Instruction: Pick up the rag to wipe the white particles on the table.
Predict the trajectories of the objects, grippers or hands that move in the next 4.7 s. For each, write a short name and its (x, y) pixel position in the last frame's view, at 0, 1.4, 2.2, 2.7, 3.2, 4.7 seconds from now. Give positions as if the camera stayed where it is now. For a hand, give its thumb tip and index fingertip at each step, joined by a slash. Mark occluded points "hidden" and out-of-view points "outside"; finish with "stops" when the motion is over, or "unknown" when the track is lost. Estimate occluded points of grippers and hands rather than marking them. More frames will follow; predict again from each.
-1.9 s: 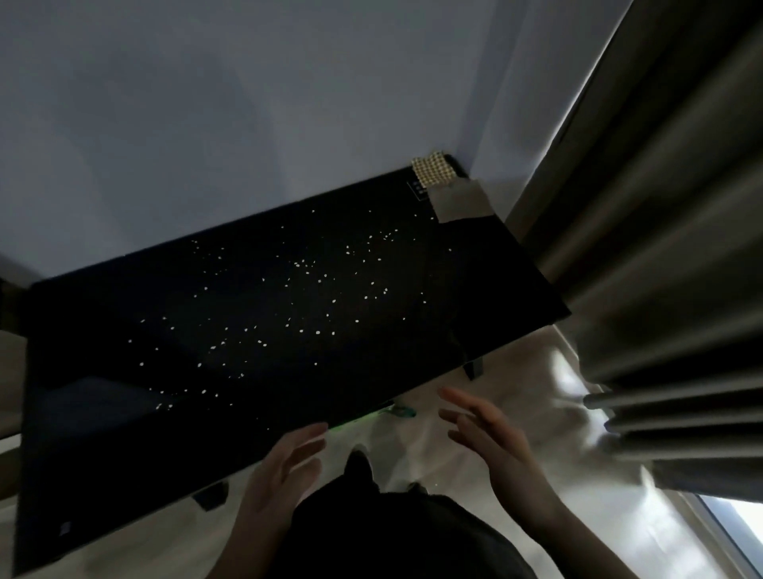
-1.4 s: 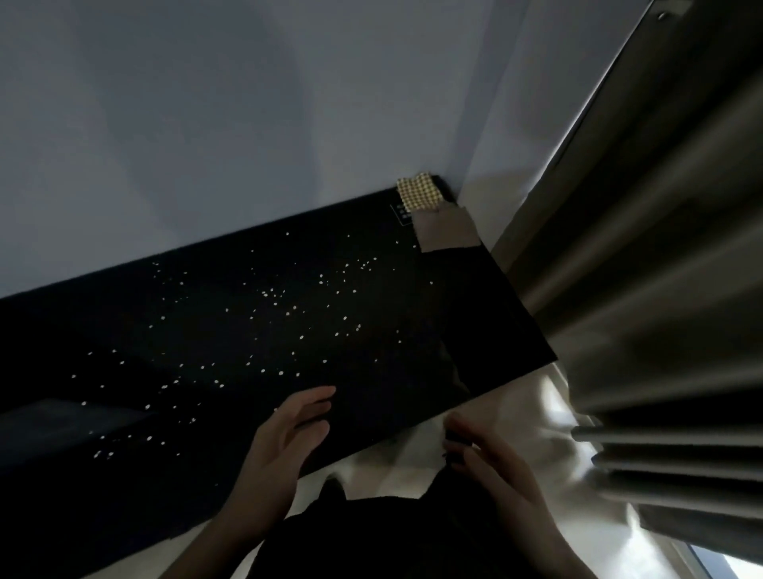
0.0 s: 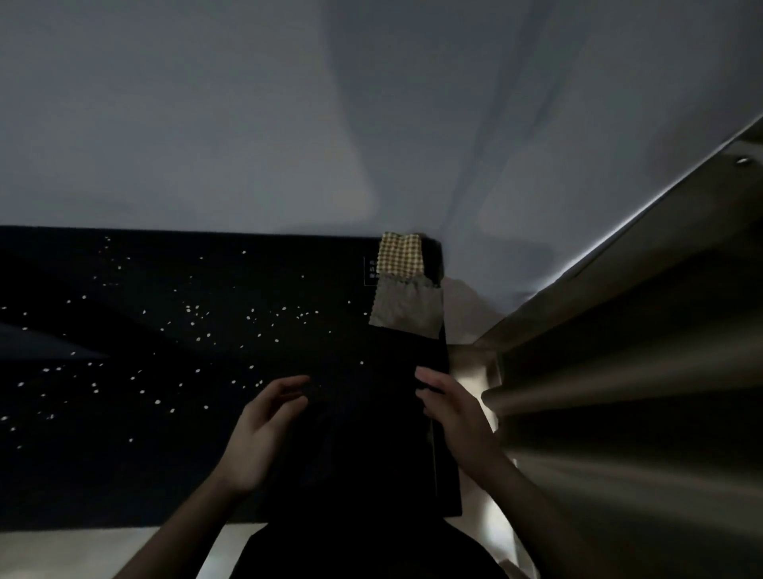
gray rag: (407, 306) (407, 354) (321, 529) outside (79, 524) outside
left hand: (301, 401)/(314, 382) (318, 418)/(331, 358) (294, 505)/(306, 503) outside outside outside
right hand: (424, 396)/(416, 374) (427, 352)/(418, 357) (327, 518)/(313, 511) (209, 569)/(192, 568) (90, 507)/(75, 500) outside

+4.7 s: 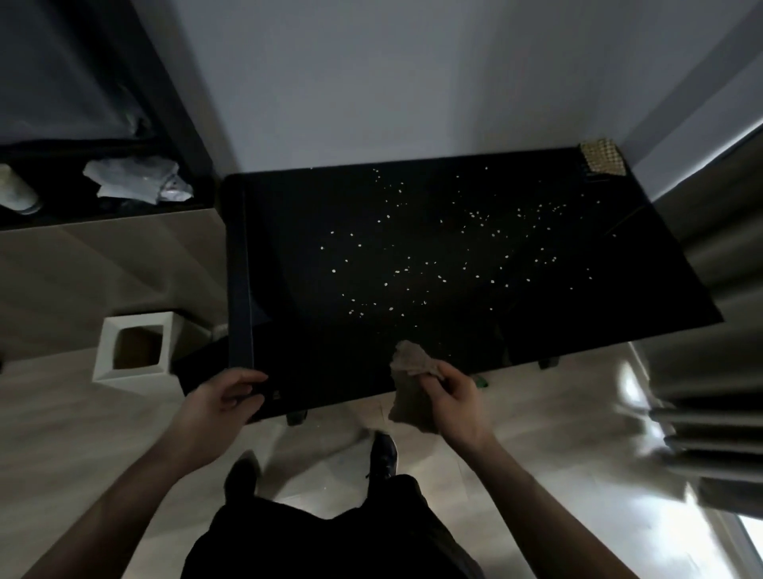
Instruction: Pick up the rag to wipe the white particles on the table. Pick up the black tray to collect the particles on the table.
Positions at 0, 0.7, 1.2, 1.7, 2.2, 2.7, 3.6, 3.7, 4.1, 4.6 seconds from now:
gray rag: (412, 382) (238, 319) (233, 331) (233, 334) (234, 364) (269, 450) (416, 393) (424, 383) (466, 316) (432, 304)
black tray: (203, 363) (203, 363) (203, 363) (209, 375) (188, 419) (146, 509) (329, 479) (331, 480) (347, 462) (376, 439)
left hand: (260, 399)/(271, 382) (157, 388)/(163, 381) (195, 403)/(172, 406) (197, 407)/(194, 413) unknown
right hand: (421, 369)/(411, 365) (239, 333)/(239, 315) (225, 357)/(244, 322) (226, 359)/(242, 323) (241, 399)/(244, 366) (273, 480)/(286, 439) (427, 411)/(421, 391) (435, 403)/(431, 383) (473, 329)/(478, 307) (422, 326)/(417, 304)

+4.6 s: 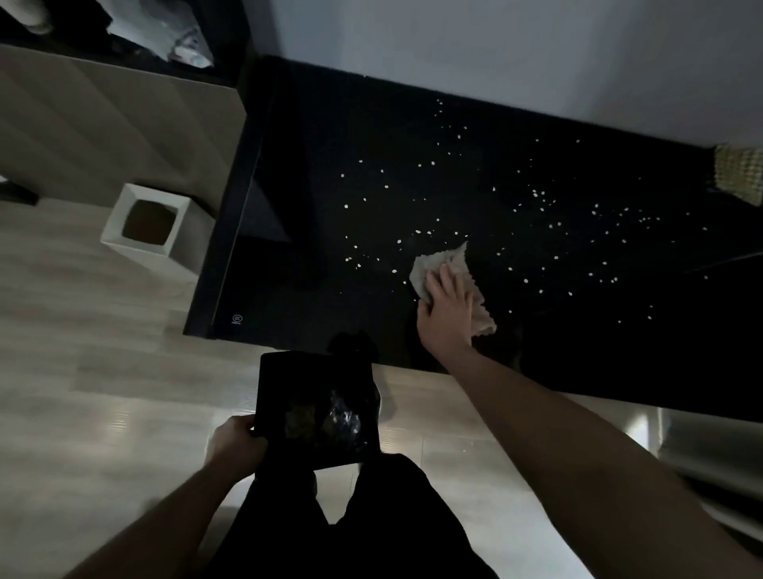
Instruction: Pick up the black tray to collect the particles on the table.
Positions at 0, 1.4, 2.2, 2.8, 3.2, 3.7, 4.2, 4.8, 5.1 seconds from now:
gray rag: (444, 282) (374, 273) (329, 369) (448, 323) (347, 376) (444, 206) (368, 313) (426, 270) (352, 343)
black tray: (317, 408) (326, 398) (305, 408) (342, 403) (334, 412) (344, 397) (346, 394) (349, 396) (338, 400)
left hand: (261, 439)/(273, 430) (277, 431)/(284, 416) (274, 433)/(280, 422) (286, 432)/(294, 418) (293, 436)/(298, 423) (290, 424)/(296, 410) (295, 423)/(299, 409) (295, 422)/(301, 411) (292, 427)/(301, 415)
right hand: (422, 303)/(427, 276) (398, 290)/(386, 250) (364, 381)/(335, 354) (457, 367)/(454, 325) (377, 395)/(355, 362) (452, 231)/(452, 198) (395, 338)/(374, 313) (441, 295)/(432, 263) (376, 370)/(356, 349)

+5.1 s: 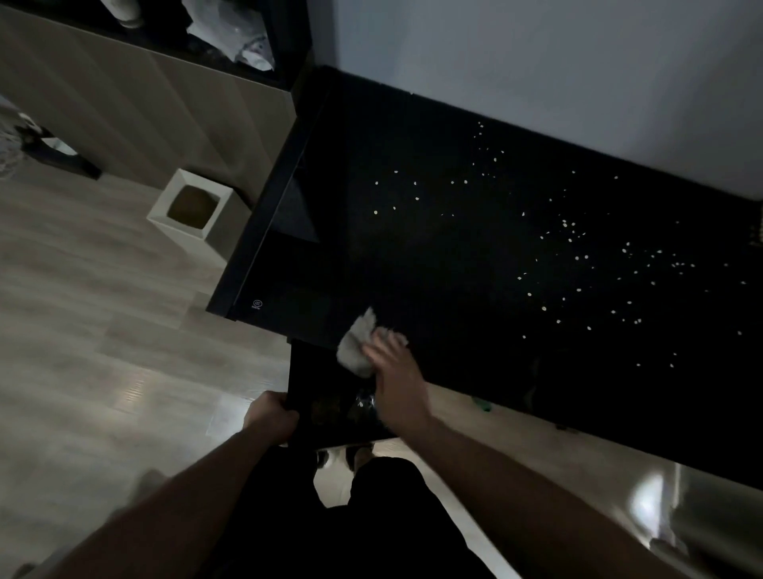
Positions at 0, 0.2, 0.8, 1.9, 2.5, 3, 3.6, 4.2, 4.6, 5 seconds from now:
gray rag: (361, 343) (336, 359) (449, 223) (353, 308) (408, 282) (353, 339) (518, 355) (561, 298) (440, 360) (489, 332)
black tray: (340, 395) (330, 398) (333, 383) (343, 382) (344, 389) (331, 398) (352, 408) (393, 410) (405, 410) (416, 412)
left hand: (292, 416)/(302, 407) (289, 415)/(298, 405) (280, 408)/(288, 399) (298, 410)/(305, 405) (290, 412)/(301, 405) (288, 415)/(298, 409) (300, 419)/(309, 413) (334, 428)/(342, 416) (366, 431)/(370, 423) (369, 437)/(369, 435)
right hand: (381, 373)/(365, 349) (365, 373)/(348, 347) (460, 237)/(460, 207) (374, 321)/(346, 302) (433, 291)/(421, 265) (375, 373)/(358, 340) (536, 372)/(542, 342) (557, 338)/(559, 306) (468, 395)/(442, 365) (524, 352)/(500, 313)

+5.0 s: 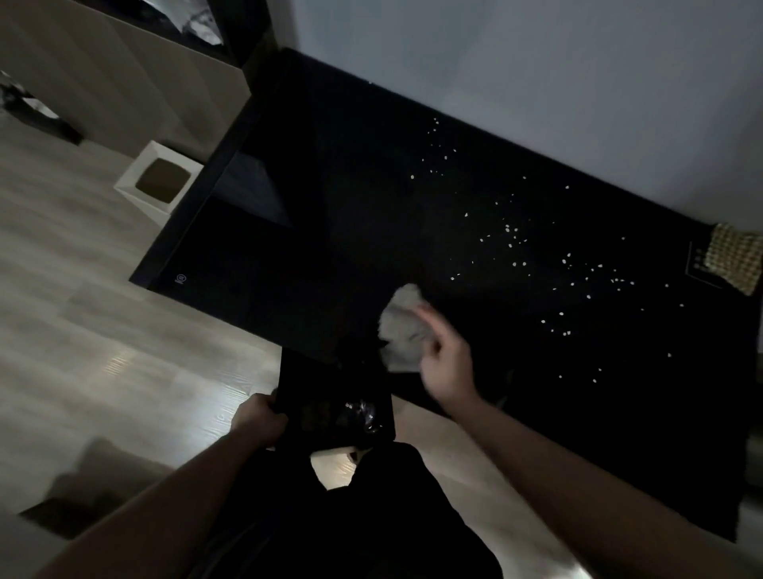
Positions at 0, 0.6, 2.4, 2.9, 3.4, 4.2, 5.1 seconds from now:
gray rag: (403, 327) (432, 281) (421, 196) (443, 125) (386, 189) (294, 311) (321, 383)
black tray: (334, 402) (336, 402) (252, 378) (257, 376) (261, 375) (255, 382) (282, 411)
left hand: (278, 422)/(284, 420) (282, 422)/(288, 417) (197, 381)/(209, 377) unknown
right hand: (435, 351)/(415, 309) (444, 311)/(436, 280) (434, 211)/(440, 182) (451, 128)/(457, 109) (393, 213)/(389, 187) (323, 322)/(310, 292) (348, 400)/(332, 370)

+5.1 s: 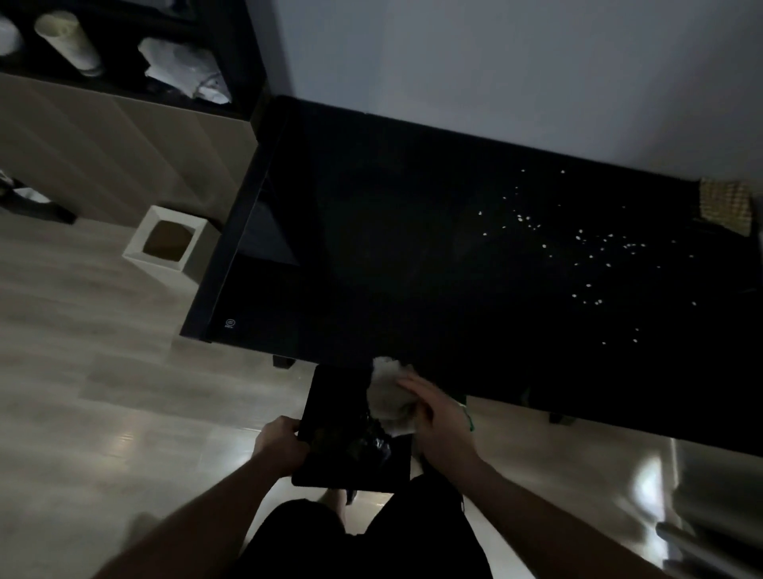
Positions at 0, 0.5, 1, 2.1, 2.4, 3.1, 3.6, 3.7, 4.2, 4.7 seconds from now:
gray rag: (391, 394) (564, 306) (520, 374) (513, 420) (582, 358) (554, 318) (530, 412) (548, 376) (564, 223) (516, 301)
black tray: (352, 432) (408, 434) (464, 444) (481, 445) (488, 440) (488, 444) (488, 446) (489, 444) (481, 447) (482, 442)
left hand: (300, 444)/(311, 434) (362, 449)/(365, 443) (420, 459)/(414, 450) (447, 460)/(443, 451) (446, 458)/(440, 446) (444, 465)/(442, 456) (446, 468)/(439, 457) (446, 466)/(441, 455) (435, 468)/(435, 458) (436, 466)/(435, 455)
right hand: (421, 405)/(399, 379) (573, 329)/(564, 305) (548, 384)/(530, 360) (543, 437)/(518, 417) (607, 367)/(596, 338) (569, 347)/(554, 321) (559, 415)/(535, 397) (573, 383)/(556, 360) (585, 233)/(576, 215) (533, 326)/(514, 305)

